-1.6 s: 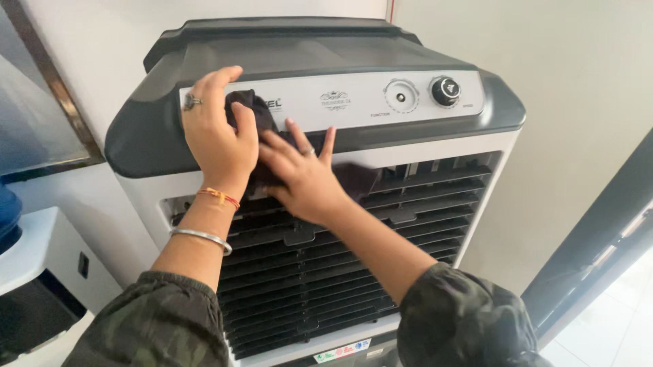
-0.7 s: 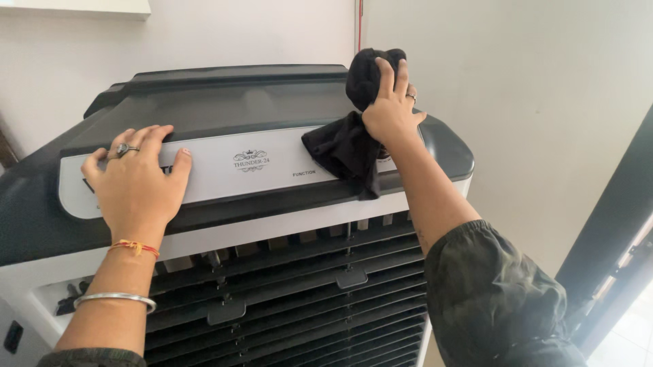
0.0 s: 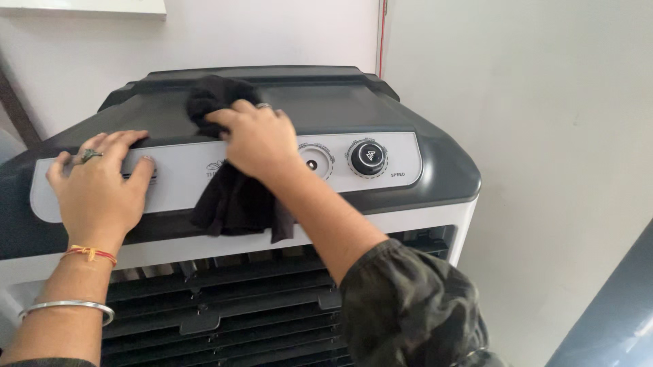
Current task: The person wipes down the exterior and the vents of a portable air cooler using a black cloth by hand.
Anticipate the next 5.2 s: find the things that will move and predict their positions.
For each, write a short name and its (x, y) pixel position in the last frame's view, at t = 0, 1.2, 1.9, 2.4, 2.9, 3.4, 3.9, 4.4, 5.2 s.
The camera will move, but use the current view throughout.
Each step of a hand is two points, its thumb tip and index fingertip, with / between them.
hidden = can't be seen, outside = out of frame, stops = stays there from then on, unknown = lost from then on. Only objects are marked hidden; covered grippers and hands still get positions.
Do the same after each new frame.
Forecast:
black cloth: (233, 158) (329, 192) (114, 173) (170, 167) (191, 159) (265, 178) (110, 152) (259, 170) (78, 186)
left hand: (147, 161)/(141, 144) (147, 146)/(140, 120) (117, 119)/(134, 99) (161, 115)/(146, 106) (179, 120)/(165, 116) (270, 131)/(259, 122) (99, 110)/(84, 105) (263, 114)/(254, 104) (85, 168)/(61, 144)
right hand: (224, 133)/(210, 116) (306, 214)/(306, 178) (133, 146)/(143, 111) outside/(252, 348) (267, 351)/(268, 325) (227, 154)/(243, 132) (230, 115)/(265, 117) (262, 89)/(276, 103) (239, 107)/(269, 123)

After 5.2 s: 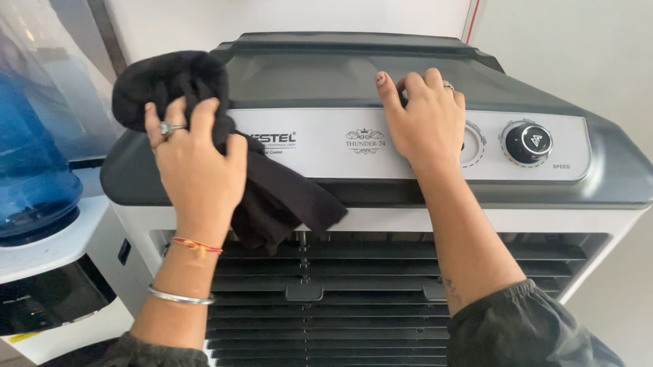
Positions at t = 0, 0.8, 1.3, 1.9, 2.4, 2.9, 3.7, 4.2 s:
black cloth: (225, 148) (263, 141) (207, 149) (239, 163) (240, 142) (309, 123) (509, 99) (382, 106)
left hand: (232, 130)/(214, 104) (257, 103)/(245, 83) (219, 147)/(198, 111) (235, 118)/(230, 90) (243, 76)/(251, 66) outside/(316, 8) (338, 79)/(316, 78) (356, 43)/(323, 61)
right hand: (382, 77)/(398, 96) (385, 87)/(402, 93) (387, 99)/(414, 92) (267, 116)/(301, 102) (206, 127)/(239, 69) (286, 95)/(299, 56) (478, 101)/(463, 90) (345, 103)/(348, 71)

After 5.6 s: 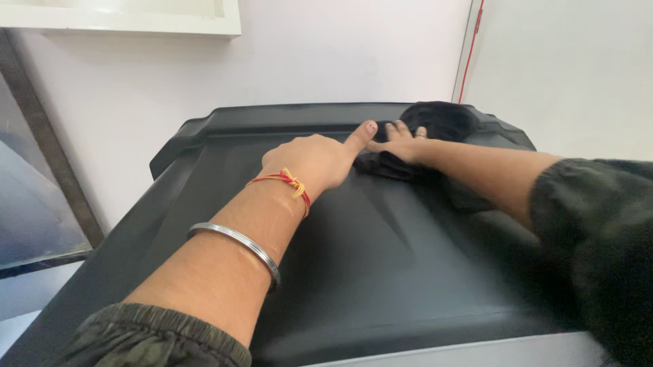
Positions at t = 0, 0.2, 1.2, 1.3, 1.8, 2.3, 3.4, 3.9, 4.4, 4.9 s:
black cloth: (428, 143) (398, 131) (374, 141) (429, 137) (333, 207) (353, 192) (506, 195) (569, 167) outside outside
left hand: (373, 124)/(331, 165) (378, 103)/(329, 148) (320, 152)/(280, 171) (324, 158)/(283, 175) (364, 136)/(327, 131) (379, 150)/(339, 170) (342, 183)/(349, 172) (325, 183)/(305, 168) (472, 199)/(417, 180) (381, 219)/(377, 189)
right hand: (371, 157)/(369, 145) (320, 157)/(311, 141) (383, 157)/(361, 150) (417, 151)/(418, 133) (297, 213)/(284, 183) (328, 189)/(317, 165) (517, 226)/(449, 180) (568, 184)/(533, 151) outside outside

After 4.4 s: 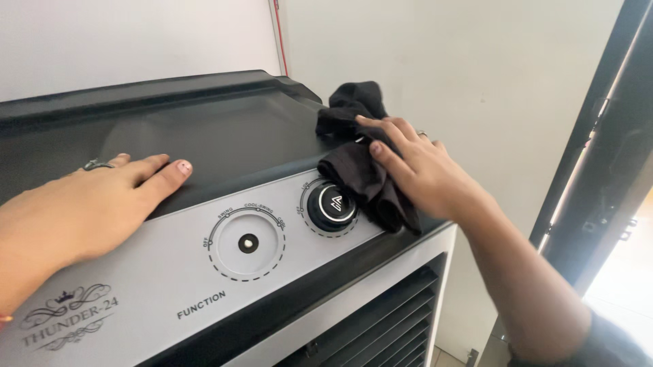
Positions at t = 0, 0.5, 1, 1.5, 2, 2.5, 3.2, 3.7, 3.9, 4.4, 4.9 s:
black cloth: (365, 158) (417, 180) (325, 156) (277, 128) (328, 133) (451, 189) (86, 339) (337, 224) (358, 250) outside outside
left hand: (179, 171)/(158, 163) (118, 210)/(111, 181) (50, 277)/(58, 249) (96, 241)/(95, 223) (175, 186)/(155, 176) (51, 270)/(45, 205) outside outside outside outside outside
right hand: (376, 144)/(365, 120) (421, 199)/(429, 140) (327, 147)/(297, 134) (280, 125)/(272, 113) (329, 158)/(313, 144) (468, 210)/(451, 150) outside/(31, 343) (334, 221)/(349, 179) (354, 258)/(368, 226) outside outside

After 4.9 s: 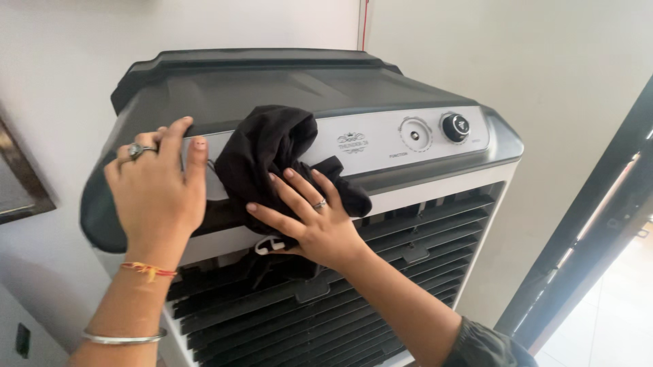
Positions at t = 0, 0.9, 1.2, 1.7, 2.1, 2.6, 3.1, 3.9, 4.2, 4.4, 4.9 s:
black cloth: (284, 183) (414, 182) (321, 159) (336, 150) (384, 147) (123, 200) (348, 150) (355, 145) (342, 147) (381, 123) (487, 142)
left hand: (198, 139)/(182, 123) (198, 144)/(173, 127) (182, 138)/(171, 127) (376, 143)/(335, 108) (390, 145)/(373, 113) (90, 150)/(60, 151) (366, 126)/(349, 108) (290, 108)/(270, 107) (303, 109)/(269, 112) (308, 109)/(275, 116) (302, 105)/(273, 116)
right hand: (270, 249)/(253, 205) (385, 207)/(392, 175) (295, 183)/(298, 131) (386, 124)/(390, 100) (462, 85)/(434, 84) (433, 92)/(425, 106) (450, 98)/(427, 103) (330, 172)/(320, 131) (325, 123)/(320, 93) (371, 87)/(377, 75) (484, 141)/(503, 136)

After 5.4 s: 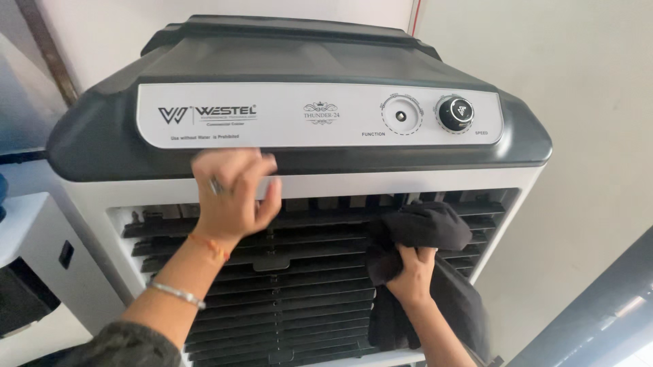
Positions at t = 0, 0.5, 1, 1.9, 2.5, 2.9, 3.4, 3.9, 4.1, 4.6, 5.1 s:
black cloth: (426, 260) (338, 272) (419, 270) (319, 262) (474, 249) (421, 257) (439, 273) (371, 289) (382, 296) (371, 303) (369, 305)
left hand: (273, 177)/(270, 164) (248, 238)/(237, 227) (255, 233)/(237, 225) (256, 234)/(226, 232) (253, 234)/(219, 235) (253, 237)/(218, 236) (237, 274)/(230, 255) (231, 269)/(216, 246) (233, 272)/(211, 240) (228, 272)/(204, 244) (191, 327)/(179, 298)
right hand: (383, 255)/(397, 237) (317, 283)/(309, 247) (378, 254)/(382, 243) (316, 276)/(300, 243) (469, 257)/(466, 241) (419, 261)/(419, 241) (414, 272)/(430, 244) (344, 262)/(333, 239) (357, 267)/(351, 242) (340, 271)/(328, 247) (335, 283)/(335, 262)

